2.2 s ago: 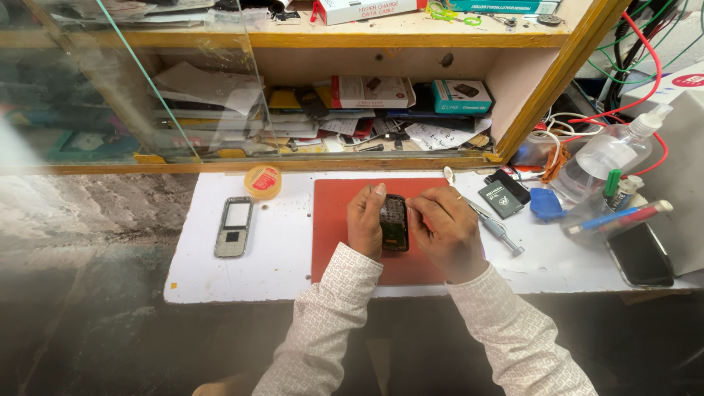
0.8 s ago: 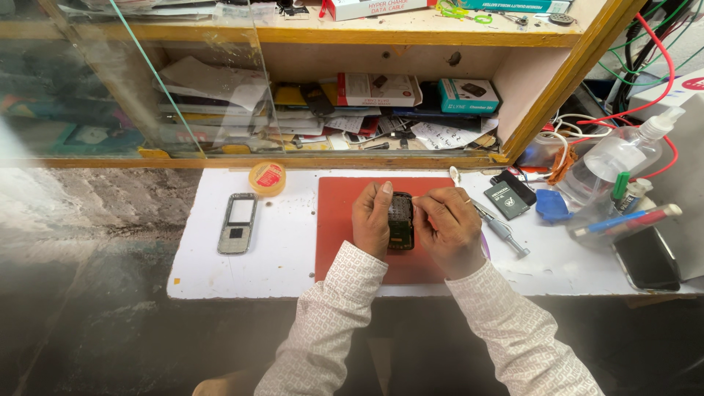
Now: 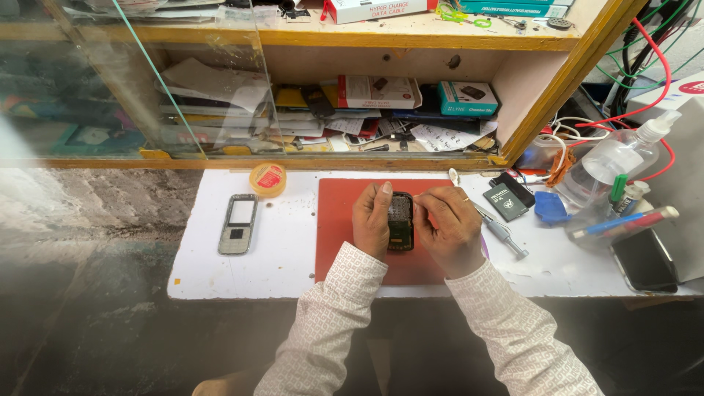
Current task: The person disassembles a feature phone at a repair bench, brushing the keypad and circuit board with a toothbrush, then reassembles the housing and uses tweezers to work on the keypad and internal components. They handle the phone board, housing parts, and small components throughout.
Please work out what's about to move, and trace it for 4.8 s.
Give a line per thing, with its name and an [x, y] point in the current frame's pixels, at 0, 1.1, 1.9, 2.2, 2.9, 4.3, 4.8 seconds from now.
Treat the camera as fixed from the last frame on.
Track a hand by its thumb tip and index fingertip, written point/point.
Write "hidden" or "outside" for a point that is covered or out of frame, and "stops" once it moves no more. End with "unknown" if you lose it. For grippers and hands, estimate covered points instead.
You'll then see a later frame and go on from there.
small thin metal blade: [417, 196] [415, 196] [418, 198] [418, 199] [416, 200] [439, 211] [437, 213]
left hand: [385, 186]/[386, 207] [386, 185]/[387, 206] [386, 184]/[388, 206] [385, 186]/[389, 206] [387, 187]/[390, 208] [379, 183]/[394, 190] [388, 187]/[390, 193]
right hand: [420, 203]/[421, 198] [424, 205]/[418, 197] [426, 203]/[424, 197] [422, 207]/[421, 199] [420, 206]/[419, 202] [445, 216]/[446, 208] [444, 218]/[445, 211]

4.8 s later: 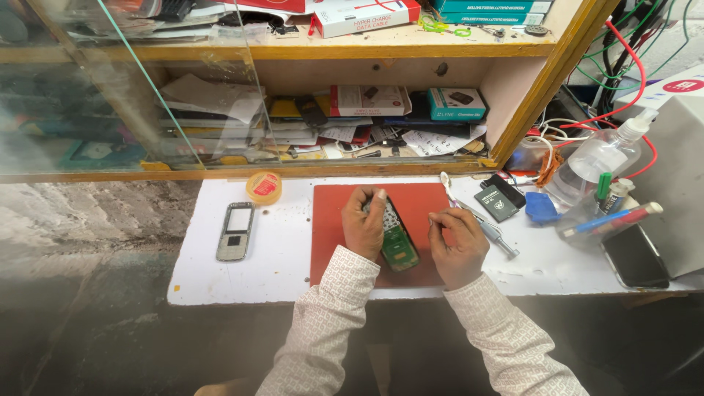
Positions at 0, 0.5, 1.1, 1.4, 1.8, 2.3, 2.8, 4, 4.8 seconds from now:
black feature phone body with exposed green circuit board: [394, 234] [399, 224] [400, 226] [399, 228] [405, 229] [410, 229] [414, 233] [407, 241] [390, 233]
small thin metal blade: [428, 216] [482, 209] [535, 223] [548, 224] [539, 227] [537, 234] hidden [542, 236] [538, 232]
left hand: [381, 192]/[382, 198] [383, 195]/[385, 191] [390, 201]/[388, 193] [387, 202]/[387, 194] [393, 205]/[395, 196] [403, 214]/[405, 201] [413, 227]/[415, 212] [416, 228]/[413, 198] [406, 214]/[382, 199]
right hand: [435, 221]/[435, 214] [486, 214]/[490, 209] [538, 230]/[543, 226] [553, 232]/[557, 228] [547, 235]/[552, 233] [542, 239]/[543, 232] [499, 239]/[506, 226] [419, 261]/[421, 253] [529, 245]/[534, 228]

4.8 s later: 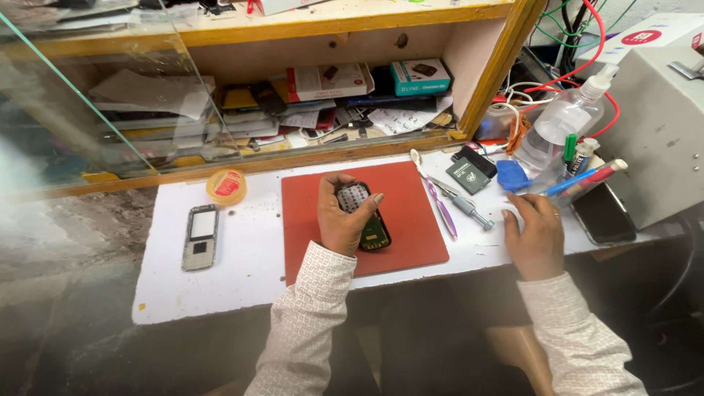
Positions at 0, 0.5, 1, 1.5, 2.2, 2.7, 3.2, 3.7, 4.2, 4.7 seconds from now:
black feature phone body with exposed green circuit board: [364, 217] [364, 216] [366, 213] [375, 214] [382, 215] [383, 215] [387, 217] [382, 222] stops
small thin metal blade: [510, 199] [515, 235] [510, 256] [459, 214] [380, 190] [378, 192] hidden hidden hidden hidden
left hand: [379, 196]/[352, 182] [381, 196]/[354, 182] [382, 193]/[357, 181] [391, 201]/[374, 186] [398, 208]/[387, 189] [400, 208]/[388, 190] [406, 215]/[399, 195] [369, 191]/[399, 194] [365, 188]/[393, 194] [360, 187]/[381, 197]
right hand: [504, 213]/[508, 196] [513, 260]/[518, 229] [522, 267]/[515, 259] [470, 230]/[467, 217] [396, 196]/[392, 188] [394, 198]/[391, 189] [394, 188]/[388, 184] [388, 187]/[383, 184] [384, 185]/[379, 181] [418, 195]/[413, 183]

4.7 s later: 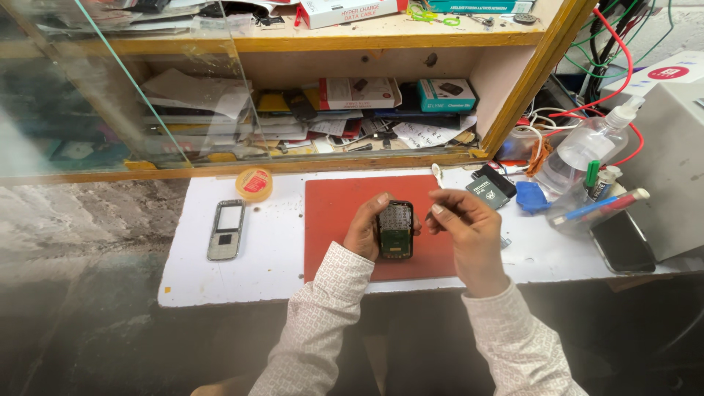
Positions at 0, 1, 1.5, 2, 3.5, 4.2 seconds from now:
left hand: [382, 195]/[400, 207] [369, 199]/[388, 207] [363, 196]/[378, 202] [366, 199]/[377, 201] [363, 206]/[372, 206] [365, 205]/[376, 211]
right hand: [437, 208]/[434, 196] [410, 225]/[401, 221] [404, 225]/[392, 215] [408, 226]/[394, 215] [412, 239]/[416, 231] [488, 206]/[494, 201]

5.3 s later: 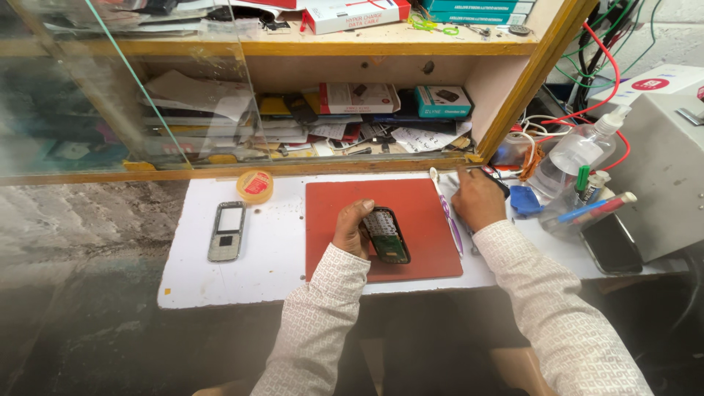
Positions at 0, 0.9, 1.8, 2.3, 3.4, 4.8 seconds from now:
metal tweezers: [455, 183] [419, 225] [452, 236] [478, 250] [429, 241] [425, 236]
left hand: [369, 205]/[374, 212] [364, 200]/[375, 206] [409, 218]/[382, 201] [412, 218]/[386, 199] [409, 223]/[387, 199] [411, 225]/[389, 200]
right hand: [460, 191]/[461, 166] [403, 225]/[396, 223] [464, 218]/[448, 224] [505, 243]/[477, 236] [429, 238]/[431, 231] [432, 242]/[427, 237]

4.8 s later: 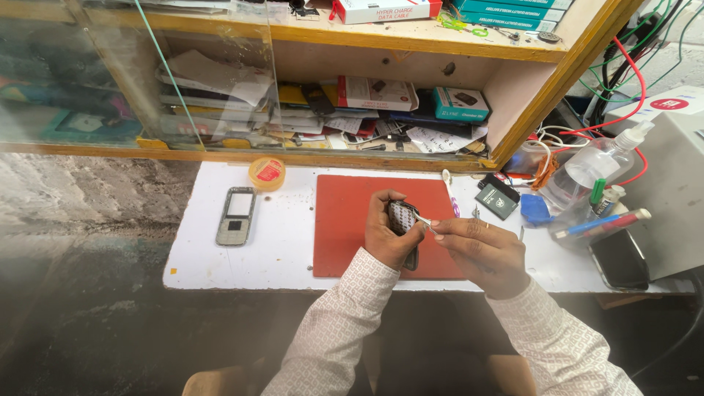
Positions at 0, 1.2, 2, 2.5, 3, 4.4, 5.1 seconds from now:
metal tweezers: [448, 233] [475, 241] [452, 234] [452, 233] [451, 231] [449, 231] [444, 229]
left hand: [422, 225]/[401, 198] [428, 222]/[402, 197] [426, 222]/[402, 197] [426, 223]/[403, 197] [427, 221]/[403, 197] [423, 225]/[406, 198] [404, 214]/[405, 203]
right hand: [444, 243]/[440, 237] [458, 238]/[460, 229] [446, 240]/[452, 233] [444, 237]/[449, 230] [446, 236]/[449, 228] [443, 237]/[445, 232] [442, 239]/[446, 233]

